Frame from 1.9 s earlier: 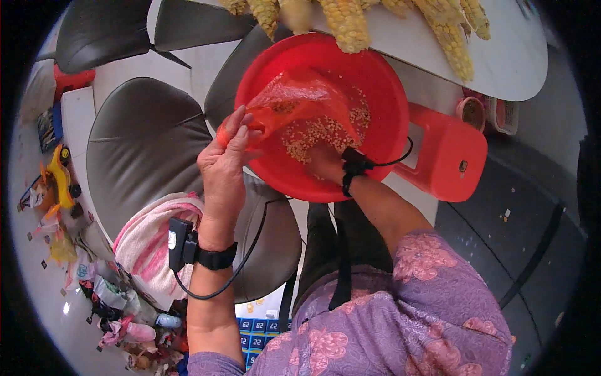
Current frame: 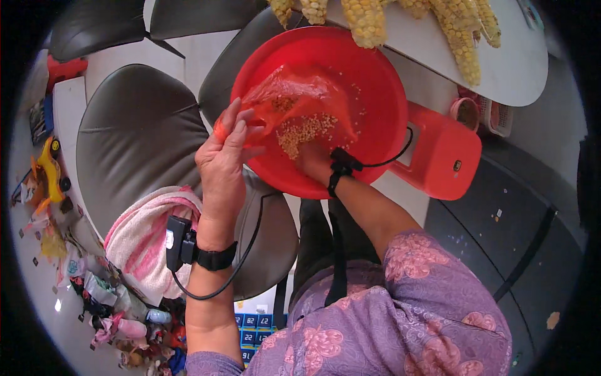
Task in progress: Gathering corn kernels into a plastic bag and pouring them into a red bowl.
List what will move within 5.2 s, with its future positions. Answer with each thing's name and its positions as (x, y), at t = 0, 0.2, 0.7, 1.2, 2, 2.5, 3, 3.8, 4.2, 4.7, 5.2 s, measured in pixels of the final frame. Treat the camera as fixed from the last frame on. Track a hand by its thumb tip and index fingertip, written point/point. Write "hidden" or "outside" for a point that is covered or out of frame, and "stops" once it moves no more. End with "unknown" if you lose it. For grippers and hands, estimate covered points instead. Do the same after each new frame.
red plastic bag: (293, 97) (301, 91) (288, 102) (293, 98) (291, 98) (278, 99) (287, 98) (285, 106) (275, 109) (279, 100) (314, 98)
left hand: (238, 121)/(236, 101) (246, 118)/(245, 98) (273, 142)/(267, 117) (247, 129)/(243, 107) (250, 137)/(246, 115) (258, 131)/(253, 109) (241, 125)/(238, 105) (239, 134)/(237, 112) (233, 140)/(231, 120) (265, 148)/(258, 123) (365, 141)/(331, 152)
right hand: (299, 154)/(301, 150) (311, 143)/(310, 142) (282, 87)/(276, 86) (313, 122)/(311, 118) (309, 147)/(306, 148) (283, 82)/(274, 81) (280, 126)/(272, 117) (300, 156)/(302, 157) (286, 151)/(281, 150) (277, 91)/(270, 90) (345, 164)/(342, 156)

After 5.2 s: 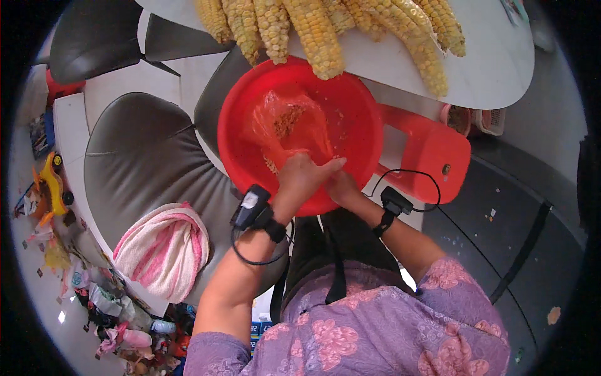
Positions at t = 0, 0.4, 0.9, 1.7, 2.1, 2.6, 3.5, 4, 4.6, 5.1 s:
red plastic bag: (286, 124) (288, 101) (250, 182) (177, 197) (182, 186) (205, 153) (266, 99) (275, 118) (277, 128) (272, 117)
left hand: (333, 159)/(305, 170) (271, 123)/(282, 132) (155, 253)/(189, 256) (116, 273)/(132, 273) (124, 258)/(148, 258) (152, 209)/(175, 202) (250, 103)/(256, 100) (243, 143)/(246, 128) (242, 165)/(240, 148) (199, 120)/(200, 107)
right hand: (323, 178)/(321, 170) (348, 154)/(361, 133) (341, 146)/(346, 125) (264, 146)/(263, 139) (280, 113)/(279, 100) (297, 123)/(292, 114) (265, 142)/(258, 127) (292, 177)/(289, 171) (273, 156)/(272, 161) (310, 155)/(307, 146)

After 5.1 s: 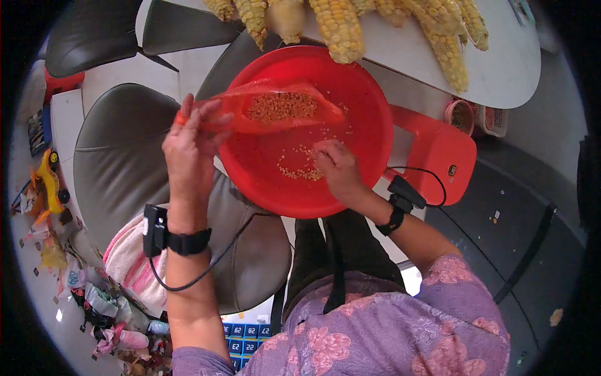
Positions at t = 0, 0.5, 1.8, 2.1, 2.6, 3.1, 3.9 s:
red plastic bag: (280, 107) (279, 116) (262, 143) (255, 147) (254, 145) (252, 144) (241, 143)
left hand: (194, 108)/(196, 94) (248, 169)/(252, 158) (231, 173)/(236, 162) (228, 168)/(234, 153) (201, 167)/(210, 145) (203, 162)/(213, 146) (195, 163)/(206, 145)
right hand: (319, 152)/(315, 142) (326, 118)/(323, 115) (292, 170)/(293, 174) (264, 122)/(265, 119) (318, 137)/(316, 130) (290, 174)/(286, 166) (312, 181)/(314, 180)

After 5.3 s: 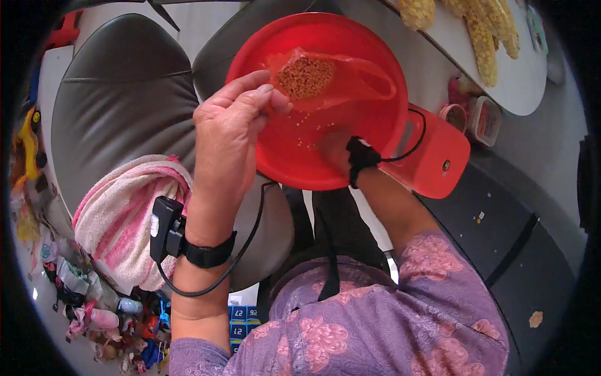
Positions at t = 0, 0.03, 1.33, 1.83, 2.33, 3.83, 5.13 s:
red plastic bag: (319, 79) (320, 79) (297, 82) (318, 84) (316, 80) (312, 79) (299, 78)
right hand: (325, 140)/(326, 139) (320, 146)/(321, 145) (299, 69)/(297, 67) (328, 132)/(330, 132) (296, 121)/(292, 110) (300, 146)/(302, 146) (299, 78)/(297, 72)

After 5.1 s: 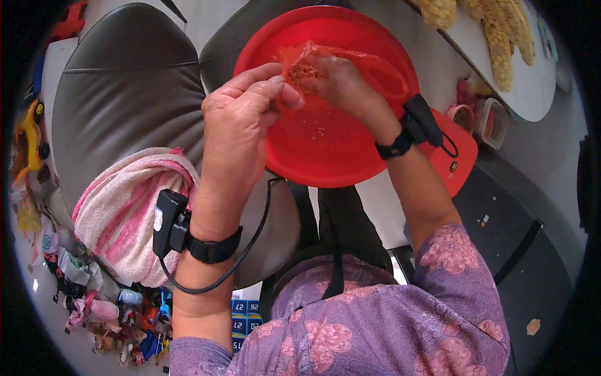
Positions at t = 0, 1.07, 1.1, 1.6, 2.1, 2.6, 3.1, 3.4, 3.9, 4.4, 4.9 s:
red plastic bag: (315, 70) (322, 75) (326, 74) (327, 75) (349, 72) (362, 72) (382, 57) (403, 47) (421, 32) (392, 23) (267, 59)
left hand: (272, 74)/(282, 66) (266, 76)/(277, 66) (267, 75)/(278, 65) (270, 74)/(278, 65) (286, 75)/(291, 66) (299, 84)/(301, 74) (351, 79)/(346, 63) (421, 71)/(391, 66) (405, 32)/(408, 47) unknown
right hand: (310, 71)/(308, 65) (306, 126)/(301, 121) (307, 128)/(303, 124) (308, 139)/(308, 141) (311, 134)/(311, 132) (314, 140)/(313, 139) (358, 132)/(355, 133) (364, 94)/(360, 83) (391, 80)/(389, 72) (353, 54)/(349, 52) (325, 83)/(322, 76)

